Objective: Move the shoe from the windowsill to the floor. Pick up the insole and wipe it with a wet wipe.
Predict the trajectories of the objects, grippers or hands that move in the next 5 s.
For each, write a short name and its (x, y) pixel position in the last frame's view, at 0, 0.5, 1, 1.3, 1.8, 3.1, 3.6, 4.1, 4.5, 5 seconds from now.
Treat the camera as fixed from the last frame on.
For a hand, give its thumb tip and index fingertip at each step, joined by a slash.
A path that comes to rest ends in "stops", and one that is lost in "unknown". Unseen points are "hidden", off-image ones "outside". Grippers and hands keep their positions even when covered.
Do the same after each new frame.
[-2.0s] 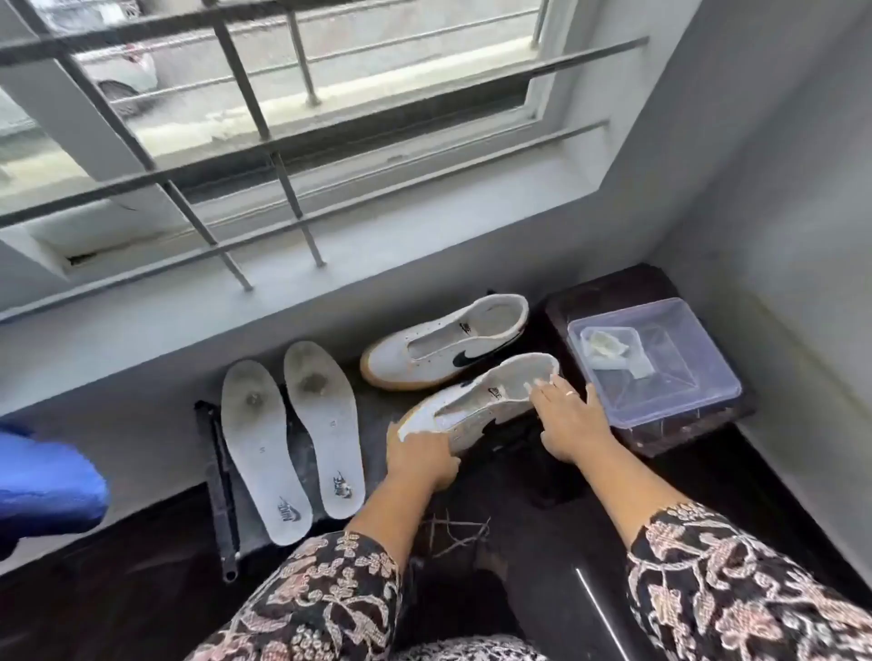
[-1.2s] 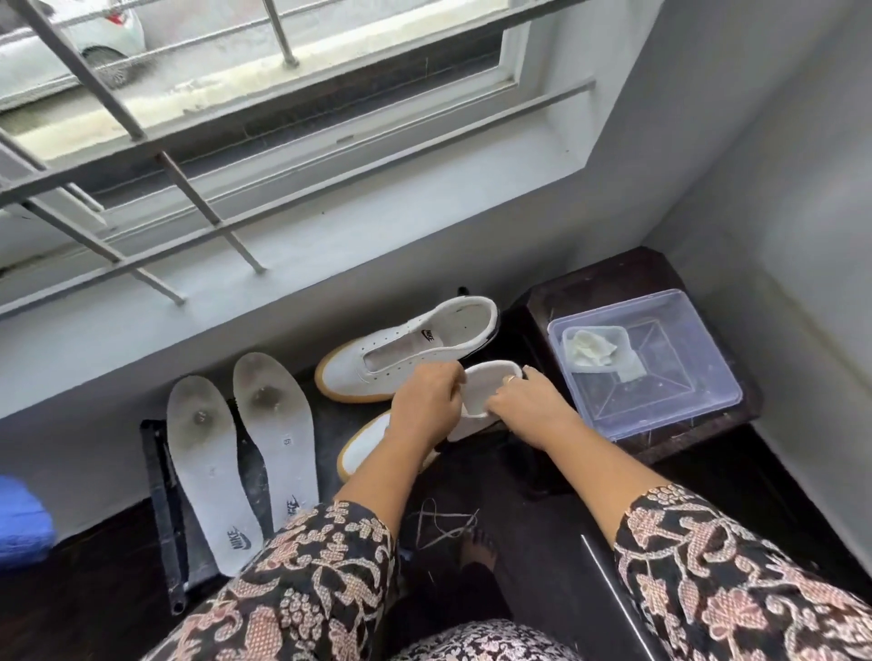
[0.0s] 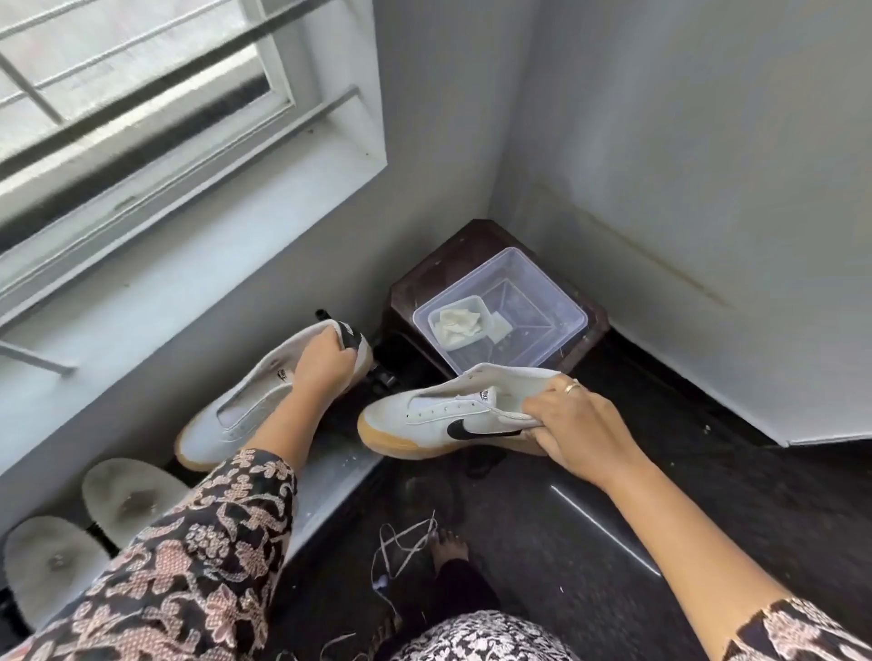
white Nike sneaker: (467, 416) (475, 505) outside outside (594, 600) (567, 520) (526, 516) stops
white Nike sneaker: (266, 395) (300, 443) (507, 621) (550, 640) (532, 536) (533, 493) (517, 492) stops
white Nike insole: (139, 507) (139, 507) (139, 507) (139, 507) (139, 507) (139, 507) (139, 507) (139, 507) (173, 547) (232, 527)
left hand: (345, 350)/(344, 354) (331, 391)/(324, 389) outside/(539, 606) outside/(576, 600) (532, 580)/(543, 558) (497, 532)/(504, 534) (419, 478)/(423, 465) (156, 569)/(146, 562) (165, 569)/(143, 563) (210, 537)/(222, 520)
right hand: (533, 440)/(541, 431) (527, 513)/(538, 498) (606, 643)/outside outside (577, 630)/(586, 598) (539, 558)/(528, 547) (419, 499)/(410, 489) (235, 521)/(228, 509) (201, 533)/(199, 515) (260, 505)/(243, 500)

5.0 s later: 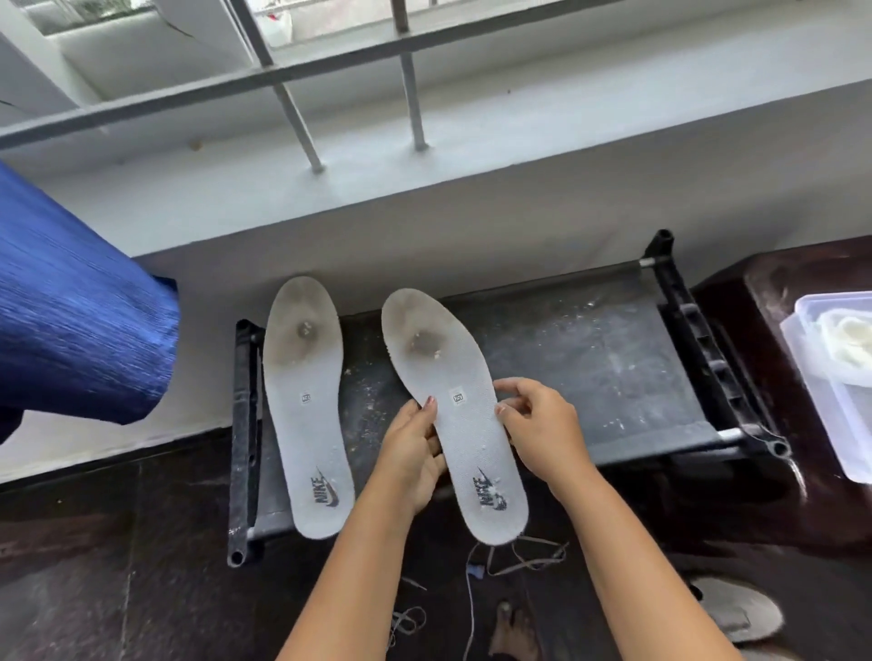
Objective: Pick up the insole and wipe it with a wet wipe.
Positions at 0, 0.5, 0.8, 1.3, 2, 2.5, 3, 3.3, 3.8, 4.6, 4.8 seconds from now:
white Nike insole: (456, 406) (484, 373) (529, 362) (527, 361) (532, 364) (528, 370) (498, 378) (481, 413) (425, 578) (462, 518) (485, 522)
white wet wipe: (849, 335) (849, 335) (854, 336) (863, 337) (652, 319) (614, 341) (550, 366) (548, 450) (462, 655) (526, 557) (551, 548)
left hand: (437, 400)/(450, 392) (481, 383)/(484, 372) (523, 368)/(529, 357) (523, 369)/(528, 356) (529, 366)/(532, 357) (525, 366)/(525, 360) (497, 373)/(502, 366) (482, 425)/(485, 407) (376, 598)/(459, 584) (346, 492)/(447, 461) (319, 485)/(424, 450)
right hand: (502, 403)/(487, 386) (756, 340)/(760, 320) (848, 323)/(850, 332) (857, 323)/(848, 339) (665, 335)/(665, 312) (635, 347)/(624, 323) (568, 367)/(544, 362) (569, 469)/(536, 466) outside (522, 595)/(494, 587) (540, 571)/(517, 575)

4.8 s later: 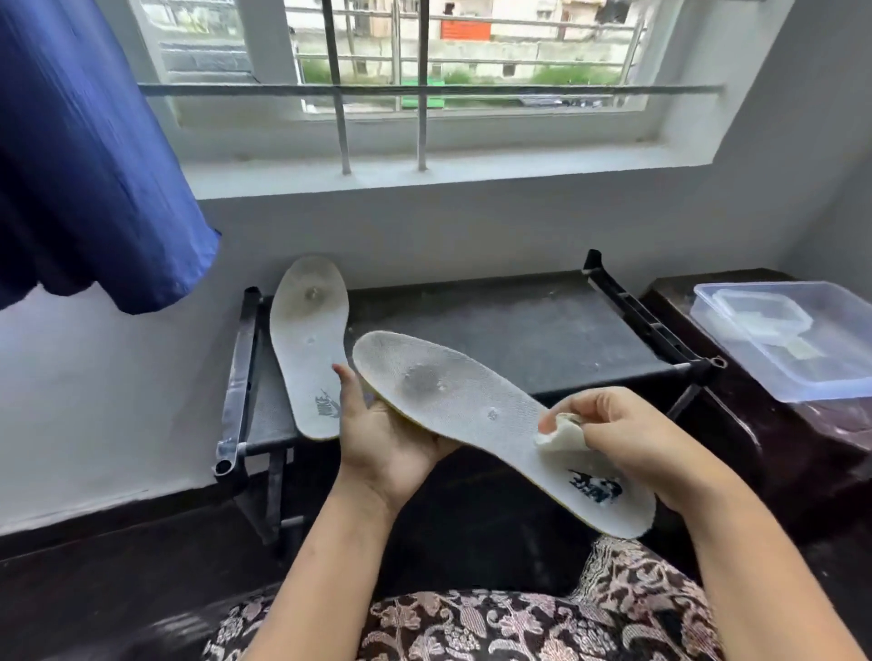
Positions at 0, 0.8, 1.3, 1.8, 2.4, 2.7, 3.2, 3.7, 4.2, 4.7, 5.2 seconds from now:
white Nike insole: (496, 418) (510, 369) (540, 374) (526, 380) (536, 375) (545, 365) (546, 356) (541, 359) (535, 360) (547, 351) (524, 357)
white wet wipe: (561, 435) (534, 344) (433, 386) (406, 400) (442, 378) (440, 373) (487, 360) (437, 373) (467, 370) (434, 381) (429, 377)
left hand: (340, 360)/(435, 355) (399, 360)/(426, 332) (398, 371)/(452, 358) (374, 381)/(437, 361) (412, 375)/(449, 356) (423, 381)/(466, 366) (444, 385)/(475, 373) (433, 385)/(473, 369) (441, 379)/(480, 372) (419, 371)/(449, 362) (409, 378)/(468, 368)
right hand: (556, 442)/(536, 439) (559, 329)/(532, 319) (451, 380)/(437, 367) (419, 416)/(387, 404) (447, 390)/(435, 377) (455, 387)/(440, 383) (503, 371)/(483, 366) (448, 382)/(430, 363) (485, 381)/(465, 352) (441, 396)/(415, 382) (442, 384)/(424, 375)

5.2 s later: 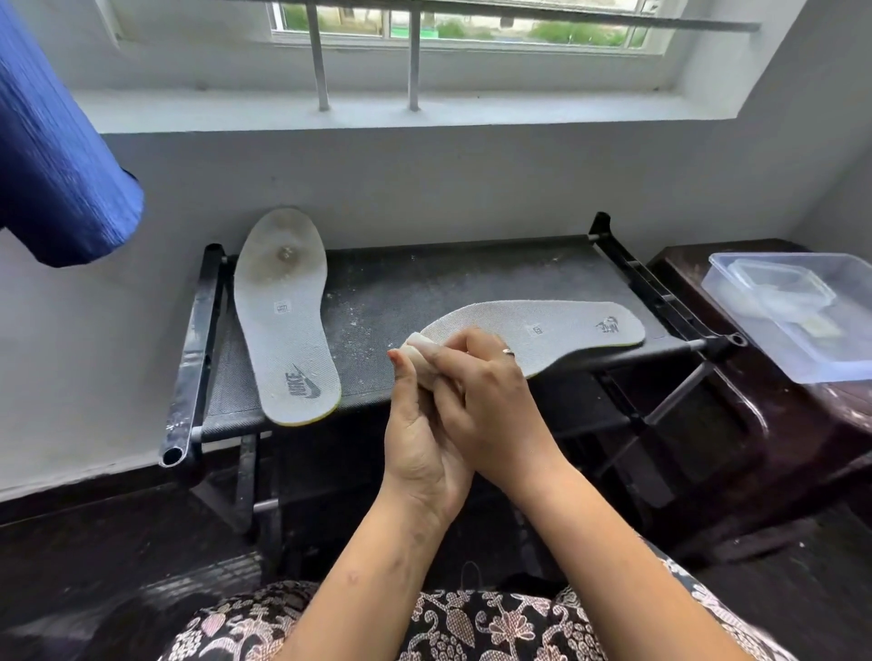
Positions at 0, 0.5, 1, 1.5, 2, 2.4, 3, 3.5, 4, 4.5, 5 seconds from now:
white Nike insole: (529, 333) (530, 324) (517, 326) (537, 329) (479, 333) (461, 329) (418, 289) (422, 341) (421, 353) (416, 357) (392, 352)
white wet wipe: (418, 354) (430, 354) (442, 344) (407, 348) (491, 323) (426, 331) (456, 317) (418, 325) (401, 338) (409, 344) (419, 360)
left hand: (395, 354)/(463, 344) (420, 364)/(460, 356) (408, 347)/(434, 338) (385, 362)/(451, 341) (390, 337)/(419, 331) (427, 335)/(456, 331) (448, 344)/(428, 307) (375, 314)/(434, 320) (367, 331)/(442, 317) (344, 332)/(455, 326) (327, 321)/(428, 317)
right hand: (433, 363)/(412, 351) (437, 371)/(416, 362) (457, 358)/(432, 339) (411, 372)/(402, 350) (505, 343)/(487, 320) (440, 354)/(417, 320) (464, 329)/(451, 317) (424, 360)/(408, 322) (419, 360)/(400, 336) (431, 360)/(408, 345) (442, 371)/(414, 358)

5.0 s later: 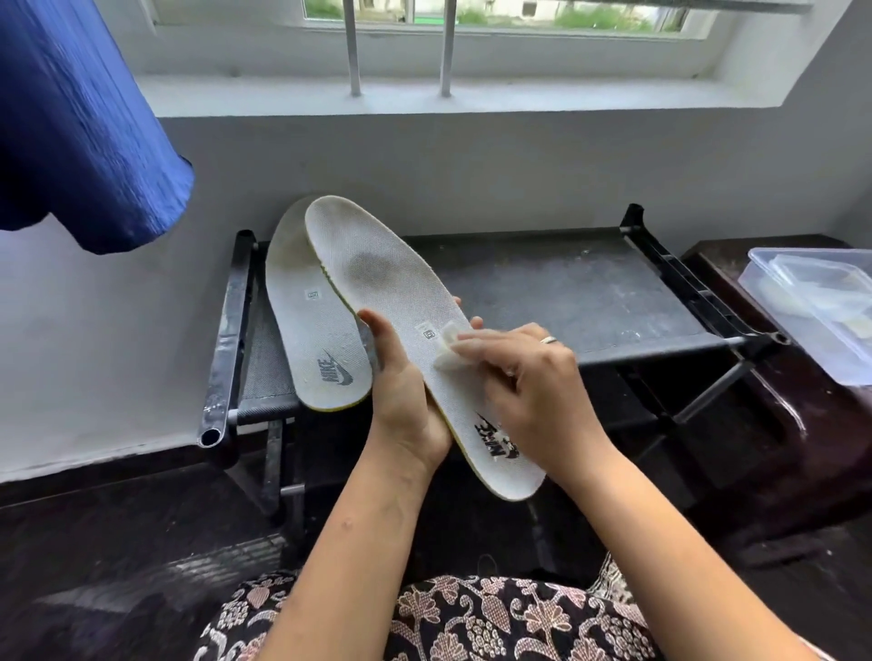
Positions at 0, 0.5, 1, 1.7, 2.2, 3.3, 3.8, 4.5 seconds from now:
white Nike insole: (425, 341) (400, 336) (432, 281) (422, 284) (437, 278) (435, 329) (437, 332) (415, 316)
white wet wipe: (454, 349) (464, 358) (455, 347) (494, 425) (456, 356) (452, 371) (545, 429) (515, 450)
left hand: (362, 307)/(460, 307) (345, 303)/(440, 296) (398, 304)/(503, 327) (390, 310)/(478, 314) (412, 308)/(511, 329) (403, 311)/(495, 330) (405, 312)/(475, 311) (380, 303)/(454, 298)
right hand: (477, 361)/(448, 347) (487, 369)/(463, 355) (476, 364)/(450, 317) (505, 415)/(474, 422) (474, 368)/(445, 347) (475, 374)/(437, 359) (572, 415)/(536, 433) (528, 441)/(500, 446)

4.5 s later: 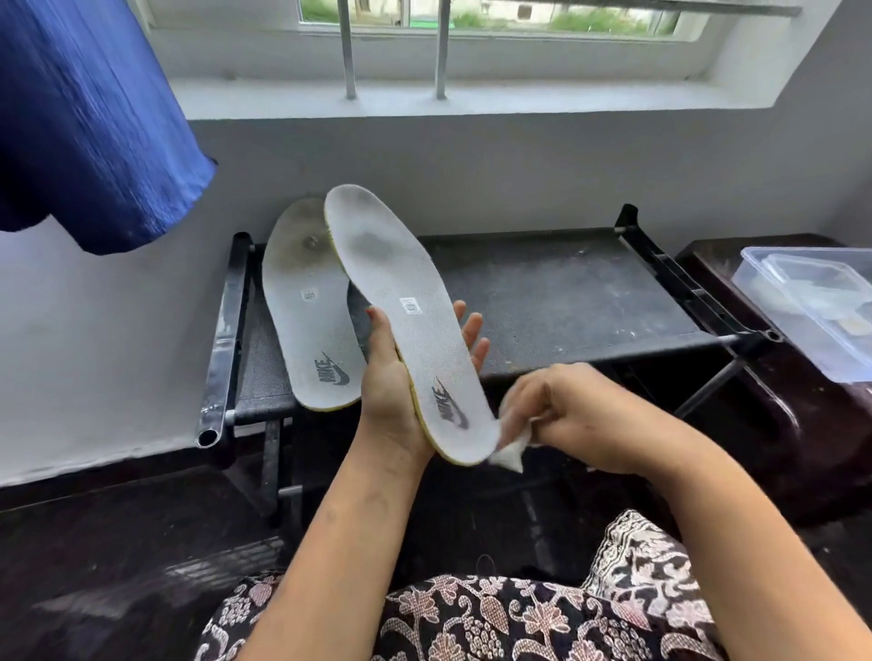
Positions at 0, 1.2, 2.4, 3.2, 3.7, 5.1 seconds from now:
white Nike insole: (411, 316) (533, 365) (537, 383) (422, 317) (428, 312) (529, 358)
white wet wipe: (511, 448) (535, 297) (655, 262) (451, 425) (502, 350) (558, 287)
left hand: (376, 303)/(450, 298) (507, 343)/(563, 378) (513, 356)/(547, 381) (382, 313)/(463, 307) (392, 309)/(468, 301) (521, 338)/(537, 346)
right hand: (524, 439)/(496, 444) (555, 320)/(533, 301) (658, 278)/(654, 267) (460, 430)/(438, 417) (513, 368)/(499, 355) (576, 309)/(560, 291)

